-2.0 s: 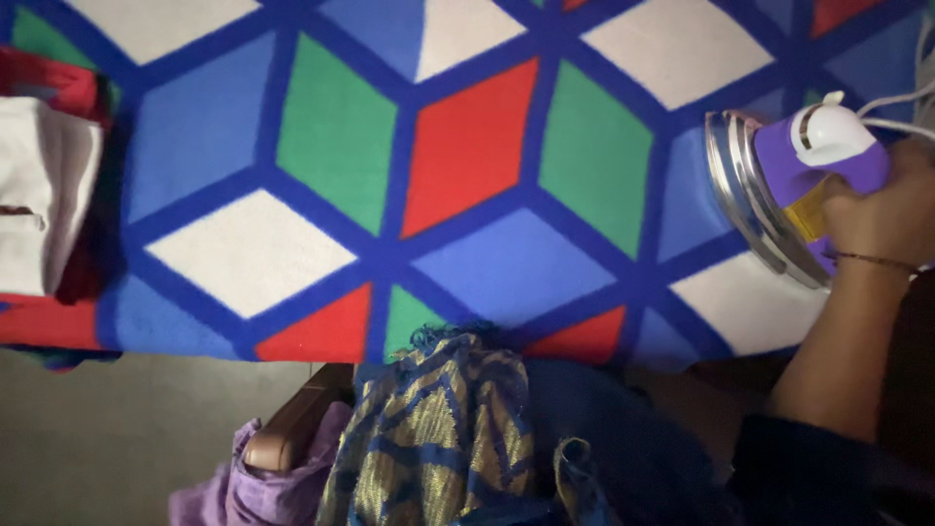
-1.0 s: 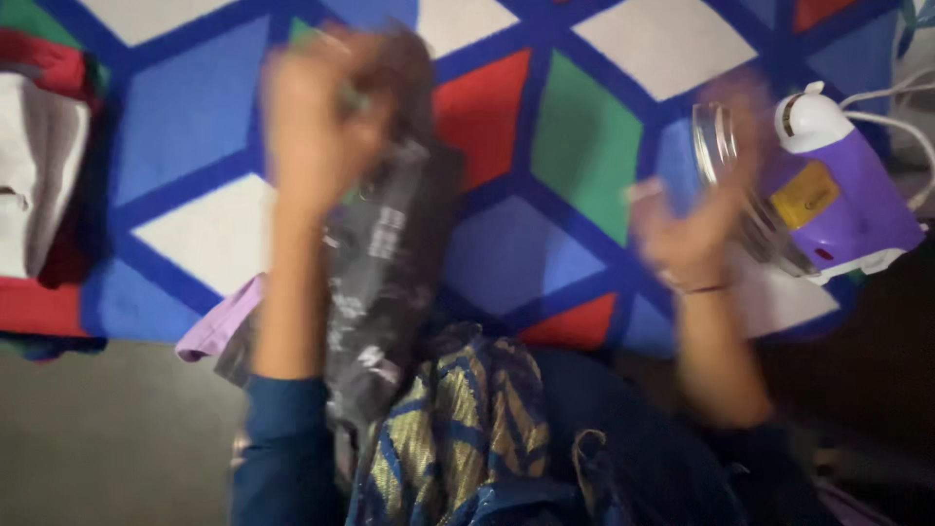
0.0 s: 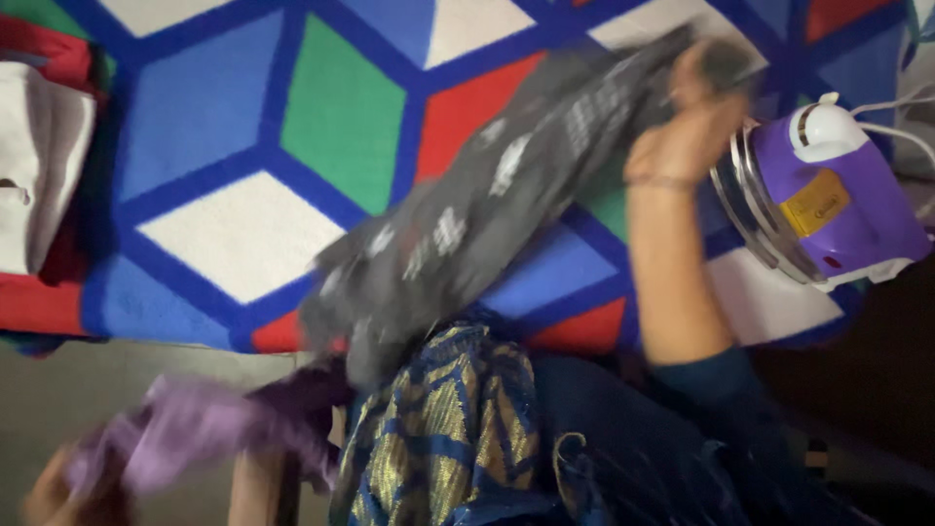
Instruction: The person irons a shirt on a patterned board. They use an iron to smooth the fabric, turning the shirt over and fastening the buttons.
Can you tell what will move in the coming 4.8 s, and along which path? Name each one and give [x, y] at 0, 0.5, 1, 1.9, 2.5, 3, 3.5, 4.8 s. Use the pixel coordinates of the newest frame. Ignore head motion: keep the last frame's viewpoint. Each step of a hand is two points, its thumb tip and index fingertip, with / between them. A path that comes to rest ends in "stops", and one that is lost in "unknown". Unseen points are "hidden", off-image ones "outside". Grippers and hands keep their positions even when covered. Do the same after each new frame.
dark gray printed shirt: [489, 197] [556, 98] [561, 89] [546, 132] [540, 132] [474, 98] hidden [461, 112]
lilac garment: [197, 428] [334, 433] hidden hidden hidden hidden hidden hidden
left hand: [227, 362]/[212, 357] [278, 337]/[259, 321] [283, 356]/[270, 346] [403, 210]/[369, 163] [410, 109]/[401, 106] [329, 84]/[332, 74] unknown
right hand: [695, 50]/[715, 47] [594, 55]/outside [578, 100]/[574, 84] [506, 240]/[502, 180] [472, 189]/[488, 83] outside unknown

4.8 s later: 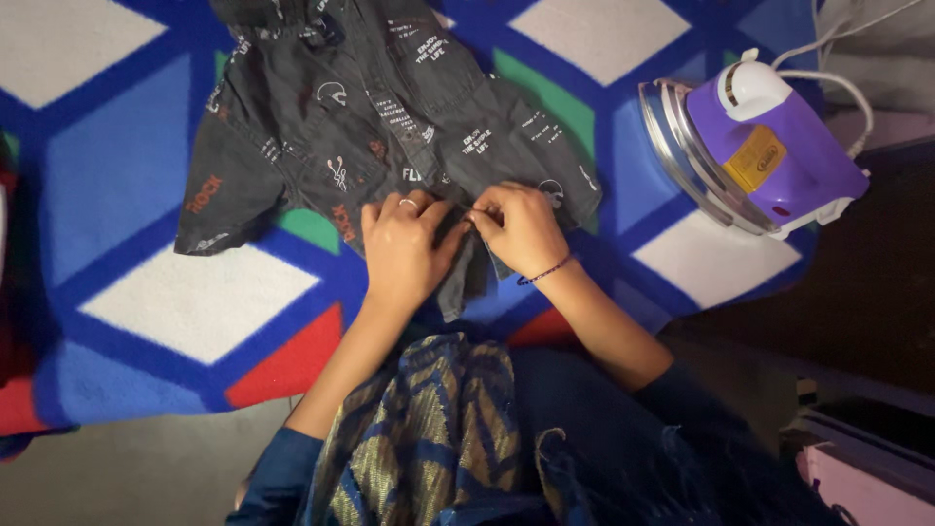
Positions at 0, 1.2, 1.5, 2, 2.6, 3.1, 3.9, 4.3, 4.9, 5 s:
dark gray printed shirt: [392, 131] [394, 133] [390, 138] [390, 140] [389, 143] [391, 148] stops
left hand: [463, 227]/[450, 206] [447, 221]/[440, 217] [452, 233]/[447, 227] [422, 217]/[403, 181] [432, 216]/[425, 199] [436, 208]/[432, 204] [428, 216]/[424, 207] [429, 223]/[426, 219] [425, 229]/[405, 210] [426, 228]/[402, 211]
right hand: [471, 216]/[478, 211] [457, 208]/[457, 204] [474, 188]/[474, 186] [436, 202]/[441, 188] [444, 210]/[453, 198] [446, 204]/[453, 200] [439, 200]/[443, 195] [445, 190]/[453, 188] [415, 194]/[421, 179] [419, 194]/[427, 179]

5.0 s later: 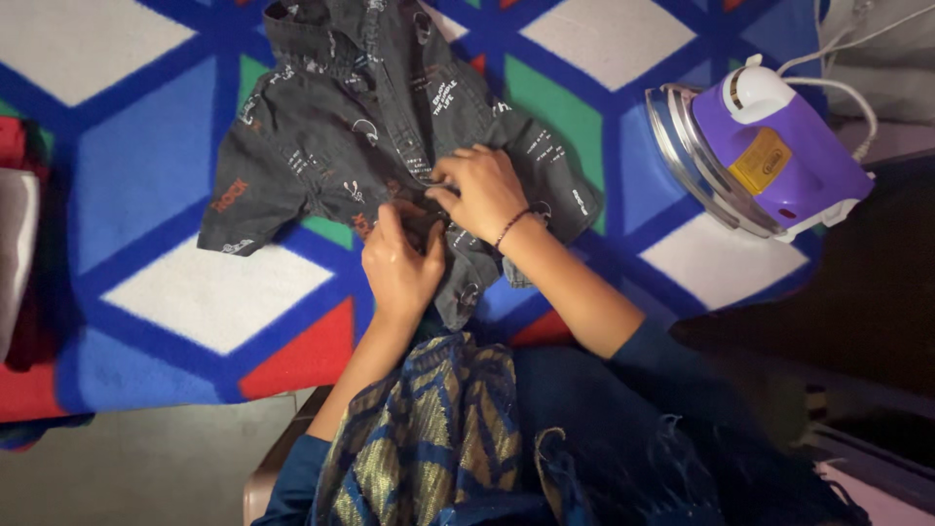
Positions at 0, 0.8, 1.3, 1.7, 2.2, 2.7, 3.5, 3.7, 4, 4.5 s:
dark gray printed shirt: [400, 149] [400, 151] [401, 152] [400, 149] [399, 153] [401, 152] [402, 153] [401, 152] [400, 159] [380, 181]
left hand: [436, 224]/[413, 206] [429, 177]/[422, 177] [422, 187]/[425, 180] [410, 185]/[404, 172] [416, 183]/[393, 141] [416, 174]/[411, 169] [416, 182]/[411, 180] [407, 181]/[405, 178] [347, 189]/[344, 191] [402, 182]/[370, 145]
right hand: [429, 191]/[437, 177] [442, 166]/[447, 164] [445, 162]/[441, 156] [475, 168]/[476, 159] [422, 156]/[427, 153] [425, 160]/[432, 159] [427, 172]/[431, 169] [430, 162]/[436, 158] [531, 115]/[524, 112] [420, 288]/[418, 281]

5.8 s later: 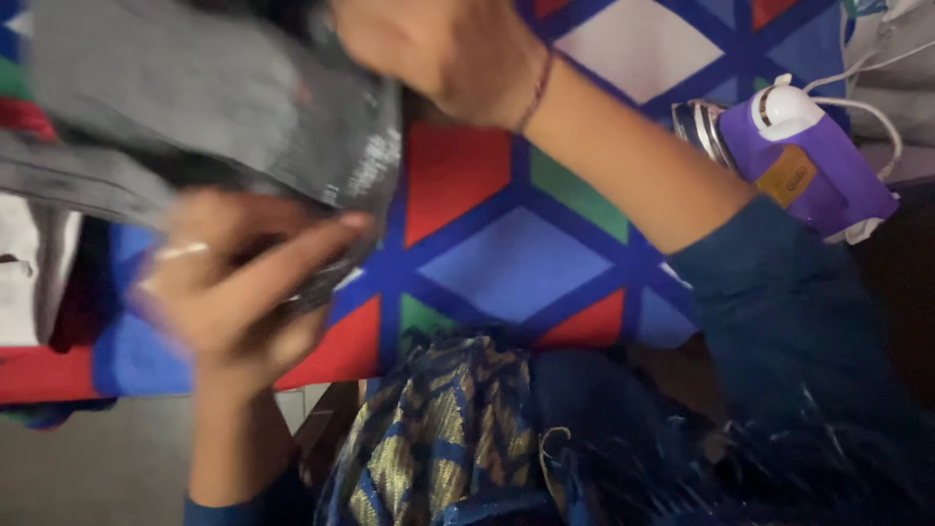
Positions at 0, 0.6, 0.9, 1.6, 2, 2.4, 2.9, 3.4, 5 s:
purple and white iron: [792, 167] [792, 167] [792, 167] [792, 167] [774, 181] [650, 149] [602, 78] [603, 62] [611, 51]
dark gray printed shirt: [212, 117] [277, 132] [324, 116] [399, 119] stops
left hand: [334, 259]/[333, 229] [425, 296]/[447, 263] [469, 262]/[495, 219] [512, 283]/[535, 253] [513, 282]/[537, 254] [511, 279]/[528, 257] [512, 282]/[528, 264] [515, 284]/[531, 271] [498, 164]/[490, 103]
right hand: [407, 58]/[382, 45] [382, 130]/[380, 57] outside/[519, 1] [790, 160]/[852, 108] [760, 168]/[780, 151] [657, 136]/[653, 131] [610, 49]/[651, 10] [605, 27]/[606, 42] [606, 19]/[615, 35]

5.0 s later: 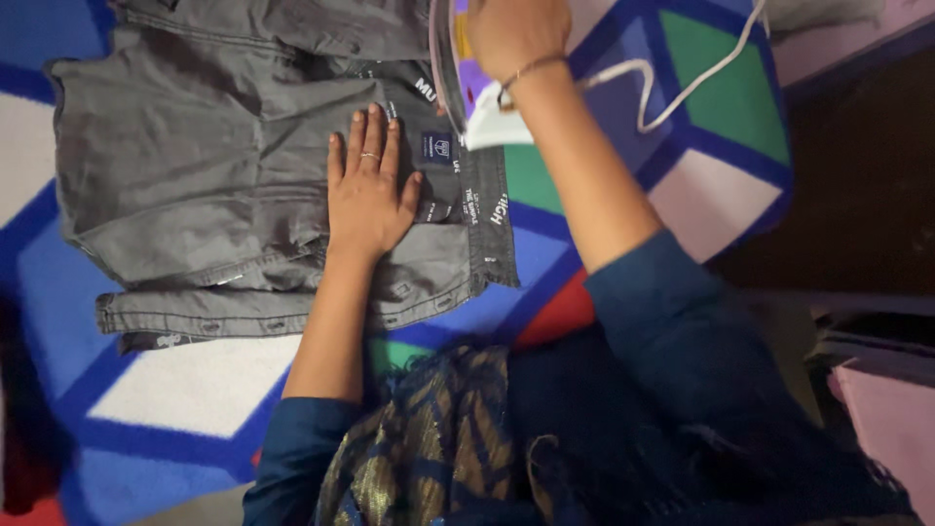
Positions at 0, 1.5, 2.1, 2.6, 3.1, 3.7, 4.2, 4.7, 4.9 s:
purple and white iron: [485, 37] [485, 14] [507, 215] [485, 62] [480, 22] [506, 215] [495, 139] [485, 74] [496, 172]
right hand: outside/[494, 11] outside [510, 204]/[549, 129] [483, 25]/outside outside [513, 200]/[548, 125] unknown

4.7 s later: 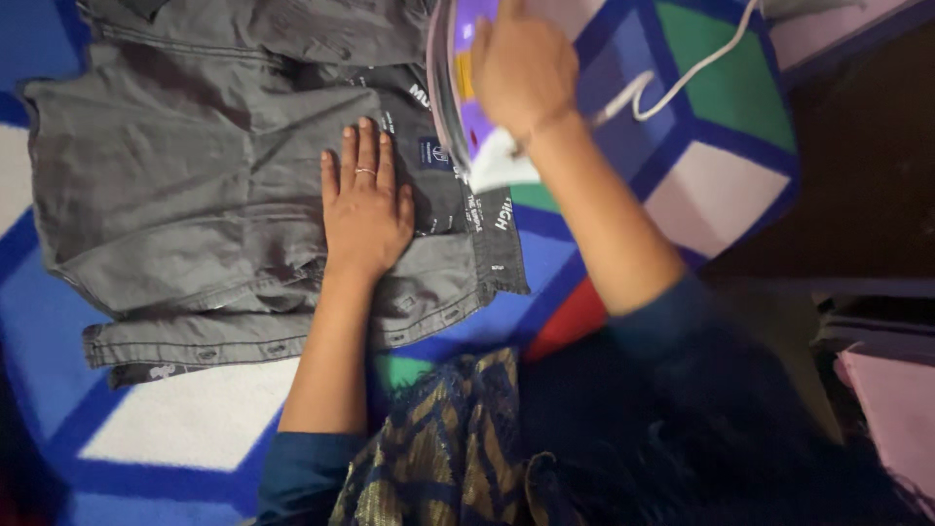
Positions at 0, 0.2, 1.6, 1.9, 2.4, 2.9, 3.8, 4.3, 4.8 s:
purple and white iron: [479, 76] [496, 179] [478, 43] [495, 154] [485, 111] outside outside stops
dark gray printed shirt: [270, 183] [270, 183] [270, 183] [270, 183] [270, 183] [270, 183] [262, 164] [134, 320] [252, 107]
left hand: [407, 191]/[382, 134] [404, 190]/[379, 134] [407, 190]/[382, 134] [406, 190]/[380, 132] [406, 189]/[381, 132] [405, 188]/[379, 130] [392, 291]/[394, 259] unknown
right hand: [481, 24]/[502, 12] [504, 159]/[545, 81] outside [503, 132]/[541, 51] [487, 82]/outside outside [485, 129]/[437, 76] [247, 464]/[219, 451] [466, 177]/[454, 176]

